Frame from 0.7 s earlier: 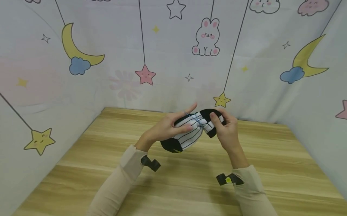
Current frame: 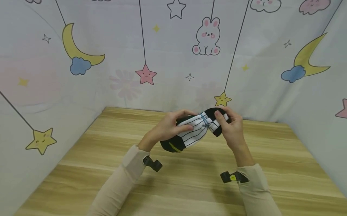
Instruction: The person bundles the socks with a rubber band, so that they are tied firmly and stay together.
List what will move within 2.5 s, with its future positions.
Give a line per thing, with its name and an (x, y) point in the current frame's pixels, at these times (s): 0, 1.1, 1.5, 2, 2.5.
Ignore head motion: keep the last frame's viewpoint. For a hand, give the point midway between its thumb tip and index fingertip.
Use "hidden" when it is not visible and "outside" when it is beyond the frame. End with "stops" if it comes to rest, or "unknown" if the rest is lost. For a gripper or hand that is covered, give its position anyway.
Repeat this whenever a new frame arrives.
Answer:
bundle of striped and dark socks: (194, 129) (196, 129) (194, 131) (192, 141) (193, 148)
left hand: (192, 122) (184, 124) (182, 122) (181, 131) (183, 138)
right hand: (211, 112) (215, 113) (212, 119) (208, 133) (207, 141)

